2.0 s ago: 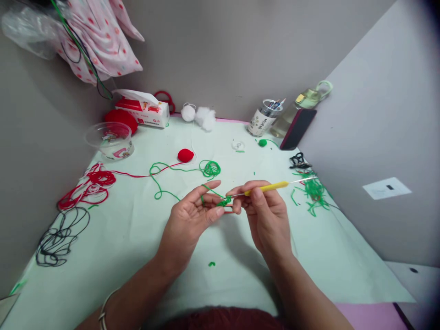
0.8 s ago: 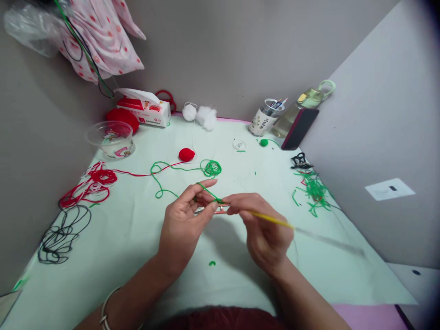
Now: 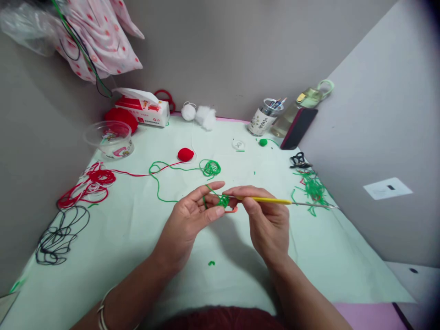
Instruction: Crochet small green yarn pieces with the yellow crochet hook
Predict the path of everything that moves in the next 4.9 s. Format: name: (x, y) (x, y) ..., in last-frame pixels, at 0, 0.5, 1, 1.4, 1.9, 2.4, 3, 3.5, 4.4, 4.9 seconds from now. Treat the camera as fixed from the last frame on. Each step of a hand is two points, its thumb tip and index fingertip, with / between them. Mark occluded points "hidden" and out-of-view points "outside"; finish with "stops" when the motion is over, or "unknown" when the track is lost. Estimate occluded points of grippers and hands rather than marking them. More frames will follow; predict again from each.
yellow crochet hook: (274, 201) (253, 242) (245, 244) (264, 214) (263, 204) (269, 194) (282, 201) (284, 199) (270, 211) (279, 193)
left hand: (228, 206)/(225, 184) (223, 200)/(224, 185) (225, 200)/(226, 185) (223, 200)/(217, 177) (227, 203)/(220, 179) (226, 203)/(223, 180) (221, 201)/(220, 181) (224, 200)/(225, 184) (225, 202)/(220, 182) (222, 199)/(225, 190)
right hand: (244, 197)/(233, 196) (231, 210)/(221, 204) (229, 209)/(217, 203) (235, 201)/(226, 198) (232, 199)/(224, 196) (245, 192)/(237, 191) (249, 200)/(236, 199) (250, 198)/(238, 198) (233, 204)/(223, 202) (254, 191)/(244, 192)

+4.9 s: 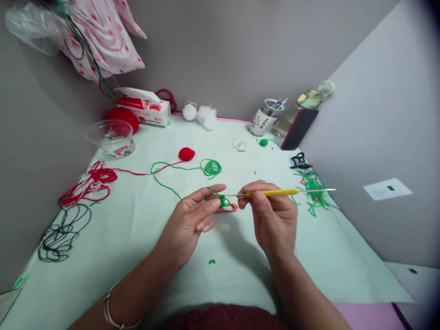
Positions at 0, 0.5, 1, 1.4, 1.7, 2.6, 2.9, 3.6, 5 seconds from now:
yellow crochet hook: (279, 192) (273, 214) (269, 231) (272, 198) (270, 192) (274, 209) (281, 202) (272, 199) (253, 192)
left hand: (223, 198)/(226, 189) (224, 198)/(224, 184) (222, 196)/(219, 179) (220, 198)/(224, 182) (221, 198)/(222, 180) (227, 202)/(219, 179) (225, 197)/(228, 186) (227, 201)/(223, 185) (219, 197)/(218, 205)
right hand: (254, 191)/(245, 191) (235, 205)/(228, 200) (234, 207)/(224, 201) (247, 194)/(237, 195) (253, 189)/(243, 194) (238, 202)/(228, 200) (244, 197)/(237, 195) (244, 195)/(237, 195) (228, 199)/(227, 195)

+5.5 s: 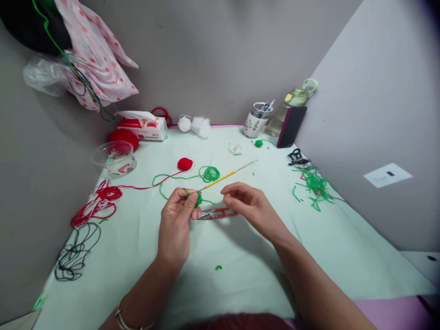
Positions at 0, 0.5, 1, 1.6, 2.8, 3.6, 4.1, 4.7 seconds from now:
yellow crochet hook: (223, 178) (207, 168) (210, 171) (227, 180) (259, 194) (271, 205) (251, 252) (264, 208)
small green crochet piece with trailing yarn: (198, 199) (184, 192) (190, 195) (199, 200) (225, 208) (222, 210) (217, 208) (222, 208)
red thread snips: (219, 214) (211, 209) (207, 207) (218, 224) stops
left hand: (199, 191)/(194, 199) (187, 184)/(180, 195) (191, 187)/(185, 197) (199, 191)/(195, 200) (222, 208)/(220, 188) (218, 207)/(215, 187) (220, 206)/(213, 184) (223, 207)/(220, 191)
right hand: (222, 202)/(221, 195) (216, 207)/(214, 220) (208, 204)/(203, 222) (214, 205)/(212, 194) (235, 195)/(228, 196) (239, 204)/(226, 208) (224, 219)/(210, 217) (230, 207)/(218, 207)

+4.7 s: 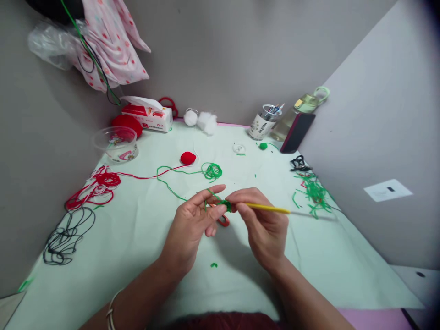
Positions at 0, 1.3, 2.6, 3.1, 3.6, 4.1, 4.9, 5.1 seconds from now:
yellow crochet hook: (272, 209) (270, 230) (281, 198) (252, 262) (251, 241) (270, 202) (266, 200) (270, 199)
left hand: (227, 204)/(225, 187) (230, 205)/(222, 181) (222, 200)/(216, 179) (223, 200)/(215, 179) (227, 202)/(216, 179) (226, 203)/(222, 182) stops
right hand: (235, 205)/(224, 204) (234, 207)/(225, 202) (248, 198)/(238, 200) (227, 219)/(213, 217) (229, 212)/(217, 209) (240, 199)/(232, 199) (237, 199)/(228, 200) (242, 199)/(233, 199)

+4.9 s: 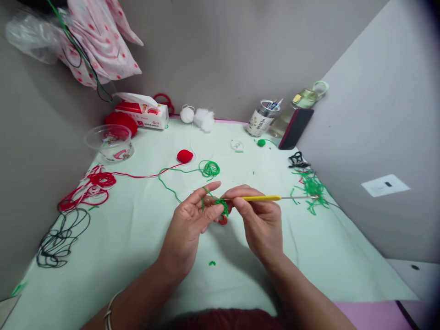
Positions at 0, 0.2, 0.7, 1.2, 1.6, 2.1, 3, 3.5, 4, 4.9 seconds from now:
yellow crochet hook: (264, 198) (268, 198) (262, 189) (266, 219) (261, 198) (260, 191) (276, 200) (274, 196) (272, 197) (278, 192)
small green crochet piece with trailing yarn: (222, 207) (222, 206) (222, 208) (221, 207) (223, 207) (218, 199) (217, 200) (220, 201) stops
right hand: (234, 198)/(225, 199) (239, 197)/(230, 198) (241, 192)/(233, 195) (235, 202)/(226, 198) (232, 196)/(224, 197) (238, 190)/(231, 191) (244, 197)/(233, 197) (245, 195)/(235, 196) (241, 195)/(232, 195) (248, 194)/(236, 196)

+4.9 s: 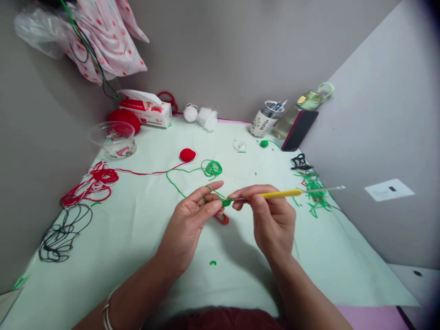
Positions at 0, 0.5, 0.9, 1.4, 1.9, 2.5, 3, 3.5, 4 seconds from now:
yellow crochet hook: (283, 193) (257, 244) (276, 196) (282, 178) (290, 168) (279, 171) (271, 188) (265, 182) (268, 172)
small green crochet piece with trailing yarn: (225, 203) (228, 201) (224, 198) (231, 185) (229, 180) (223, 182) (226, 181) (223, 183) (219, 183)
left hand: (223, 198)/(223, 182) (223, 199)/(224, 182) (226, 196)/(227, 180) (234, 180)/(230, 167) (229, 172)/(227, 159) (222, 173)/(220, 161) (228, 180)/(221, 163) (224, 181)/(218, 165) (218, 180)/(215, 168)
right hand: (253, 194)/(241, 196) (234, 210)/(223, 205) (243, 191)/(234, 191) (248, 181)/(238, 180) (263, 167)/(253, 169) (251, 170)/(243, 171) (235, 183)/(226, 177) (237, 176)/(228, 176) (242, 174)/(232, 175)

